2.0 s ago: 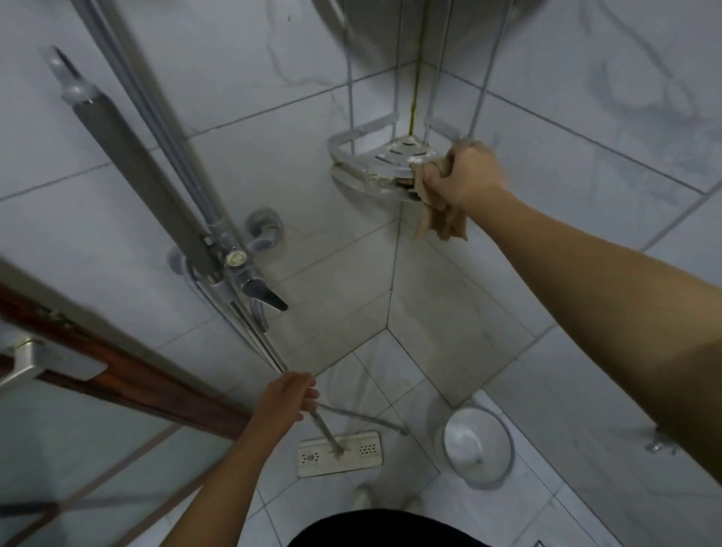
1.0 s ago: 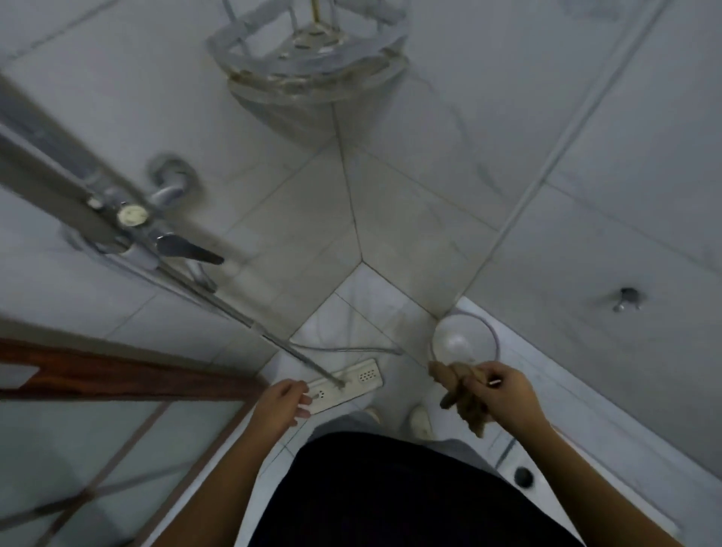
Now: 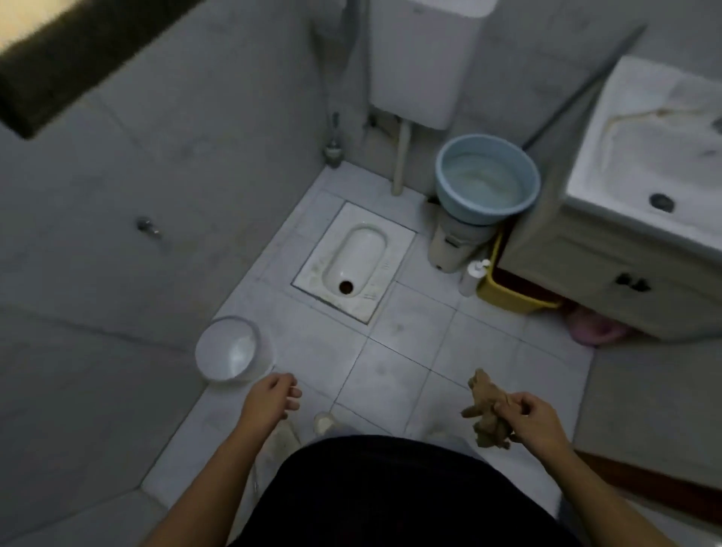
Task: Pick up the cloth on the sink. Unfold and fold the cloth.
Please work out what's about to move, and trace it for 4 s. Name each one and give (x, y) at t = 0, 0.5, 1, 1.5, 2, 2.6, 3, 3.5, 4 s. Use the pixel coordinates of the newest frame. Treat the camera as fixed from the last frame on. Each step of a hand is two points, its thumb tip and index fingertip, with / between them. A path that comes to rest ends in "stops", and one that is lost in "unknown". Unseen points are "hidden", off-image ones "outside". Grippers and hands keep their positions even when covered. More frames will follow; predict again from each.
brown cloth: (487, 411) (607, 372) (677, 358) outside outside outside outside (688, 162) outside
left hand: (290, 381)/(297, 391) (404, 348)/(403, 361) (520, 252)/(514, 264) (595, 207)/(590, 220) (613, 163)/(612, 176) (636, 115)/(632, 128) (703, 115)/(694, 134) (679, 154)/(683, 154) (700, 117)/(686, 135)
right hand: (497, 410)/(503, 416) (617, 374)/(620, 378) (689, 361)/(689, 364) outside outside outside outside (695, 170)/(690, 169) outside

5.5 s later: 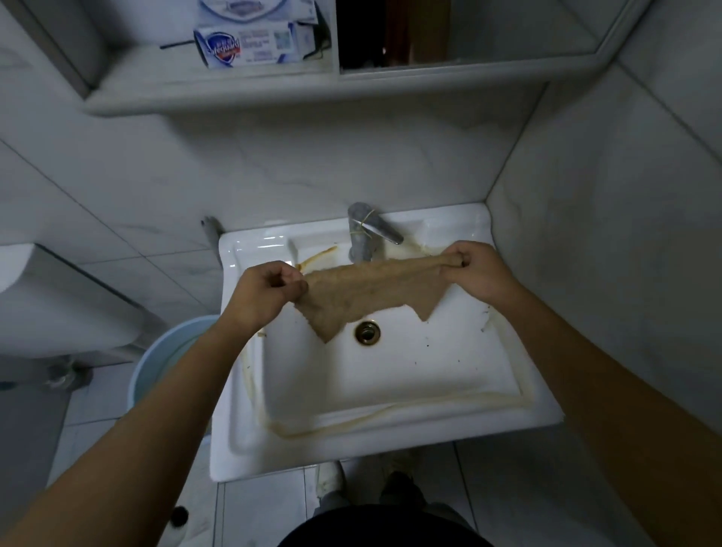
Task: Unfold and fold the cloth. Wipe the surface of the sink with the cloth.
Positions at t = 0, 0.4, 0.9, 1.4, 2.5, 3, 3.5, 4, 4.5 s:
brown cloth: (375, 290) (366, 344) (367, 334) (366, 336) (321, 343) (325, 314) (288, 269) (314, 260) (301, 259)
left hand: (301, 286)/(299, 287) (311, 371)/(309, 371) (325, 323)/(319, 317) (328, 354)/(325, 351) (239, 380)/(232, 365) (245, 370)/(241, 352) (249, 373)/(243, 355) stops
right hand: (441, 273)/(442, 269) (431, 361)/(437, 363) (413, 320)/(416, 324) (407, 344)/(416, 340) (337, 344)/(346, 347) (322, 302)/(327, 304) (293, 291)/(300, 272) (319, 272)/(323, 259) (306, 285)/(305, 262)

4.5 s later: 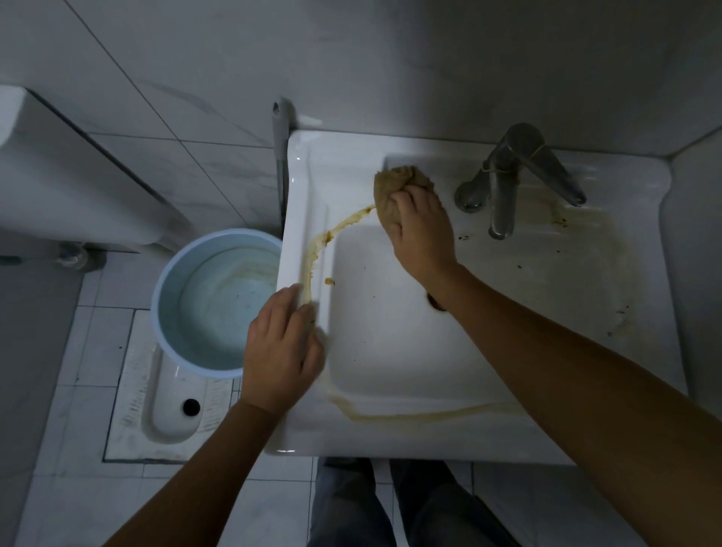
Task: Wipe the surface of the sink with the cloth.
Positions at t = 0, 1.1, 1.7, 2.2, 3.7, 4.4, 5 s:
brown cloth: (395, 192) (313, 273) (312, 335) (354, 206) (402, 390) (496, 390) (528, 397)
left hand: (312, 334)/(307, 310) (307, 381)/(298, 347) (313, 406)/(306, 371) (309, 407)/(305, 371) (311, 419)/(302, 385) (314, 420)/(304, 387) (434, 443)/(423, 410)
right hand: (393, 228)/(398, 196) (332, 311)/(313, 283) (324, 367)/(312, 334) (368, 232)/(361, 210) (410, 414)/(408, 398) (501, 409)/(506, 399) (537, 425)/(529, 402)

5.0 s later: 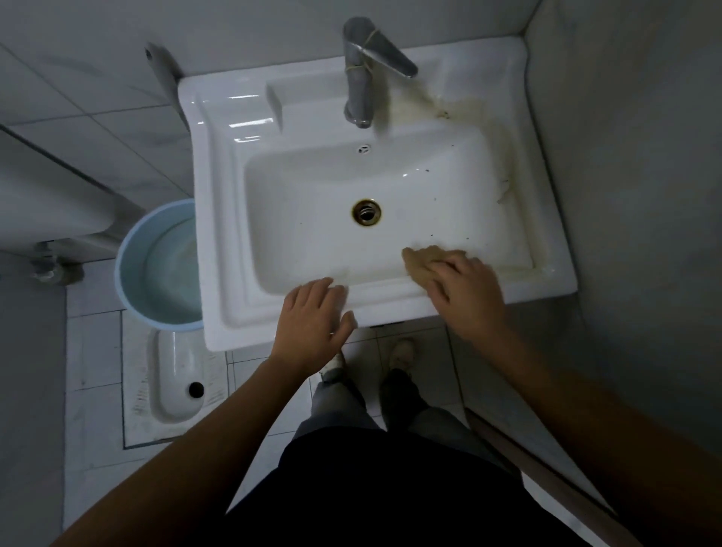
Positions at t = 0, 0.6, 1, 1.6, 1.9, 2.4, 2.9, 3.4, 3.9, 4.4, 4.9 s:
brown cloth: (426, 264) (462, 262) (499, 222) (501, 198) (495, 183) (438, 99) (431, 101) (391, 107) (383, 101) (472, 117) (506, 210)
left hand: (348, 314)/(340, 294) (373, 301)/(362, 290) (373, 301)/(361, 289) (374, 299)/(361, 289) (368, 296)/(353, 289) stops
right hand: (434, 283)/(431, 270) (476, 287)/(465, 270) (513, 250)/(502, 240) (511, 231)/(504, 208) (508, 216)/(500, 192) (441, 132)/(437, 103) (439, 134)/(434, 108) (403, 135)/(395, 110) (387, 131)/(382, 111) (479, 142)/(485, 137) (516, 235)/(508, 221)

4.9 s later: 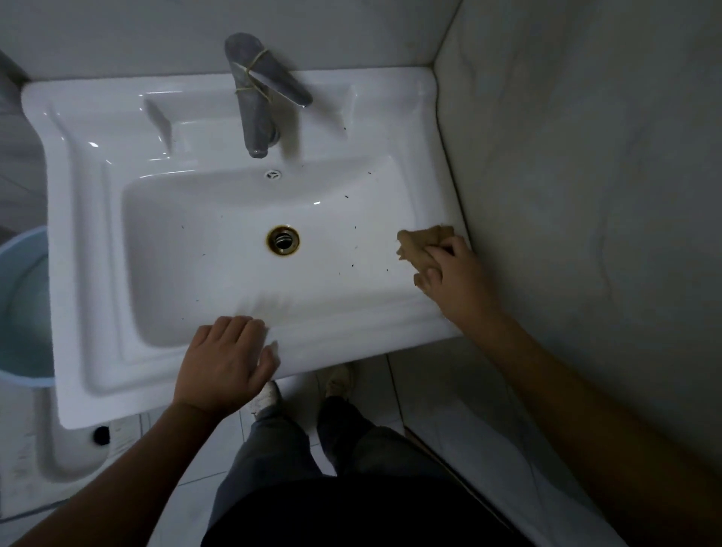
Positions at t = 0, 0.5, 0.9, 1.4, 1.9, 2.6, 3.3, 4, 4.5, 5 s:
brown cloth: (422, 245) (385, 303) (411, 240) (333, 110) (384, 147) (322, 141) (302, 319) (93, 327) (98, 177) (192, 131)
left hand: (272, 346)/(257, 338) (268, 349)/(254, 340) (269, 347)/(255, 338) (271, 346)/(259, 338) (271, 345)/(260, 337) (270, 344)/(259, 335) (233, 358)/(222, 339) (55, 372)/(42, 345) (118, 334)/(114, 307) (122, 334)/(119, 308)
right hand: (432, 270)/(425, 256) (382, 320)/(388, 309) (422, 254)/(424, 234) (341, 138)/(341, 113) (392, 173)/(392, 151) (324, 173)/(330, 143) (306, 331)/(301, 311) (108, 344)/(90, 310) (114, 197)/(111, 172) (195, 150)/(207, 130)

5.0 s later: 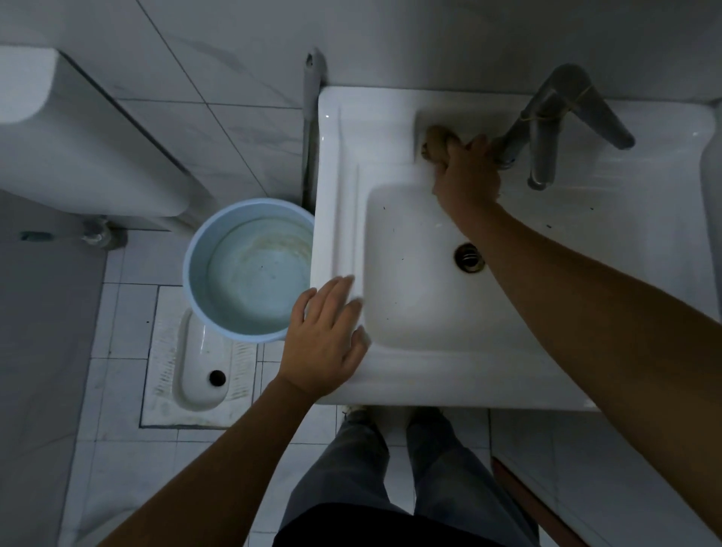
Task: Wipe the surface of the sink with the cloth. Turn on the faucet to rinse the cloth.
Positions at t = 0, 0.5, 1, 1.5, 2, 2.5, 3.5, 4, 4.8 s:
brown cloth: (441, 146) (400, 260) (519, 332) (587, 313) (590, 257) (597, 247) (535, 238) (504, 238) (477, 214)
left hand: (360, 328)/(355, 303) (361, 331)/(355, 308) (378, 338)/(360, 312) (475, 297)/(457, 278) (615, 152)/(593, 106) (618, 144)/(581, 110) (477, 191)/(472, 188) (487, 217)/(481, 227) (464, 189)/(461, 198)
right hand: (440, 165)/(451, 145) (406, 275)/(402, 258) (521, 338)/(517, 317) (587, 322)/(579, 314) (590, 261)/(581, 259) (594, 253)/(591, 255) (546, 244)/(536, 234) (519, 214)/(504, 217) (521, 221)/(520, 225)

